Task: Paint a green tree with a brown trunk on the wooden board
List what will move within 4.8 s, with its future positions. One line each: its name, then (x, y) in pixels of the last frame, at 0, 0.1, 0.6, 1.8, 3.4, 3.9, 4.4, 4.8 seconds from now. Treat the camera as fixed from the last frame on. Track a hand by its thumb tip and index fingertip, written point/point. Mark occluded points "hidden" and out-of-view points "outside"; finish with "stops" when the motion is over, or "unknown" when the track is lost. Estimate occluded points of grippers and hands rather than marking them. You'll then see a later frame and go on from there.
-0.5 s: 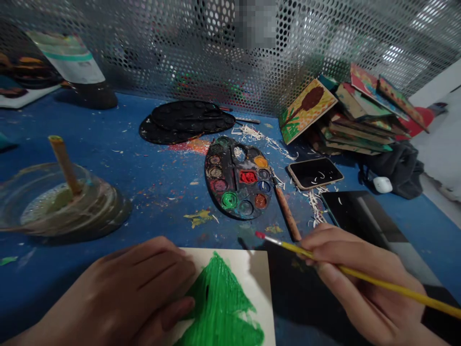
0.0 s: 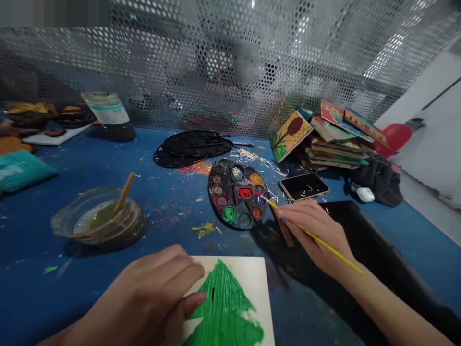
yellow paintbrush with red-stained tip: (311, 235) (298, 225) (274, 234) stops
wooden-handled carving tool: (282, 224) (282, 224) (282, 224) (364, 285) hidden hidden (310, 301) (309, 300)
wooden board with painted green tree: (227, 308) (226, 313) (223, 316) hidden (239, 298) (240, 304) stops
right hand: (290, 222)/(276, 216) (283, 216)/(269, 211) (284, 213)/(279, 208) (371, 291)/(351, 271) unknown

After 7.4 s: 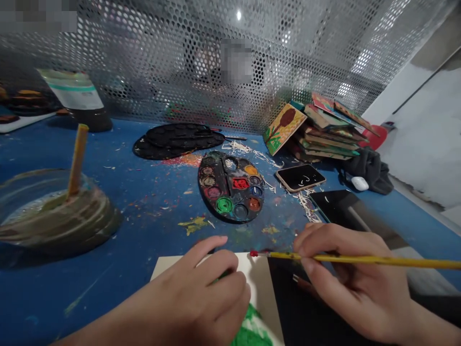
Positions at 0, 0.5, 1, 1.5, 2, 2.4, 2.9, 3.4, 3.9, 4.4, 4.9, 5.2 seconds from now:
yellow paintbrush with red-stained tip: (357, 259) (356, 261) (358, 268) (364, 270) (356, 260) (350, 256) (347, 262) (356, 266) (361, 266) (344, 268) (344, 269) (349, 272)
left hand: (243, 300)/(241, 305) (243, 298)/(244, 306) (238, 297)/(240, 308) (235, 293)/(240, 307) unknown
right hand: (310, 259)/(303, 267) (305, 262)/(301, 271) (313, 267)/(314, 284) (319, 272)/(323, 292) (316, 255)/(316, 268) (309, 246)/(314, 264) (299, 256)/(299, 270) (307, 259)/(316, 281) (328, 253)/(339, 282) (296, 256)/(305, 281) (300, 258)/(304, 279) (300, 265)/(305, 285)

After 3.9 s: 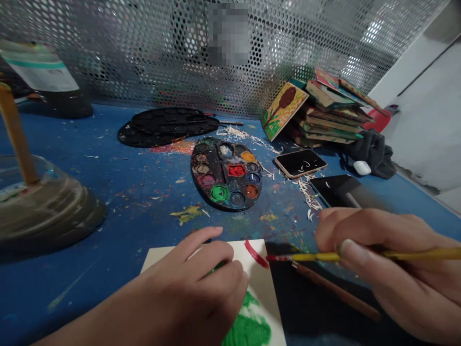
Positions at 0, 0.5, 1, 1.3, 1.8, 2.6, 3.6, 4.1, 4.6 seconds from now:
yellow paintbrush with red-stained tip: (367, 256) (347, 257) (347, 259) (353, 262) (356, 268) (372, 269) (325, 227) (291, 206) (273, 203)
wooden-handled carving tool: (335, 290) (335, 290) (335, 290) (335, 290) (335, 290) (335, 290) (335, 290) (335, 290) (338, 302)
wooden board with painted green tree: (228, 308) (227, 310) (227, 310) (227, 311) (227, 311) (230, 309) (225, 313) (225, 328) (224, 340)
left hand: (222, 284)/(239, 291) (225, 287)/(235, 299) (223, 291)/(231, 307) (228, 291)/(232, 303) (227, 295)/(228, 304) (223, 287)/(239, 305) (229, 298)/(250, 295) outside/(251, 299) outside/(247, 305)
right hand: (330, 242)/(342, 273) (294, 246)/(303, 272) (299, 248)/(303, 270) (298, 255)/(303, 276) (299, 256)/(303, 281) (323, 255)/(335, 293) (297, 215)/(280, 213) (281, 206)/(264, 196) (308, 259)/(306, 244)

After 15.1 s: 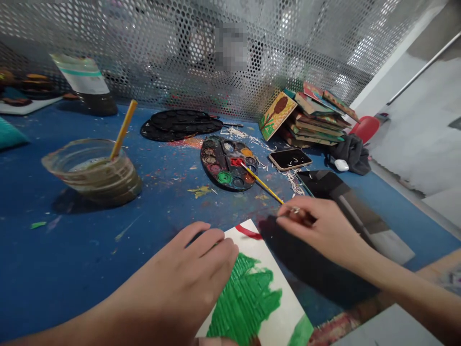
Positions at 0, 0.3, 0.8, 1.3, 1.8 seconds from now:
wooden-handled carving tool: (304, 215) (282, 232) (279, 226) (275, 245) (285, 247)
left hand: (253, 338)/(238, 271) (244, 345)/(238, 272) stops
right hand: (283, 218)/(284, 221) (267, 245)/(270, 249) (262, 242)/(272, 248) (273, 242)/(269, 248) (270, 242)/(264, 249)

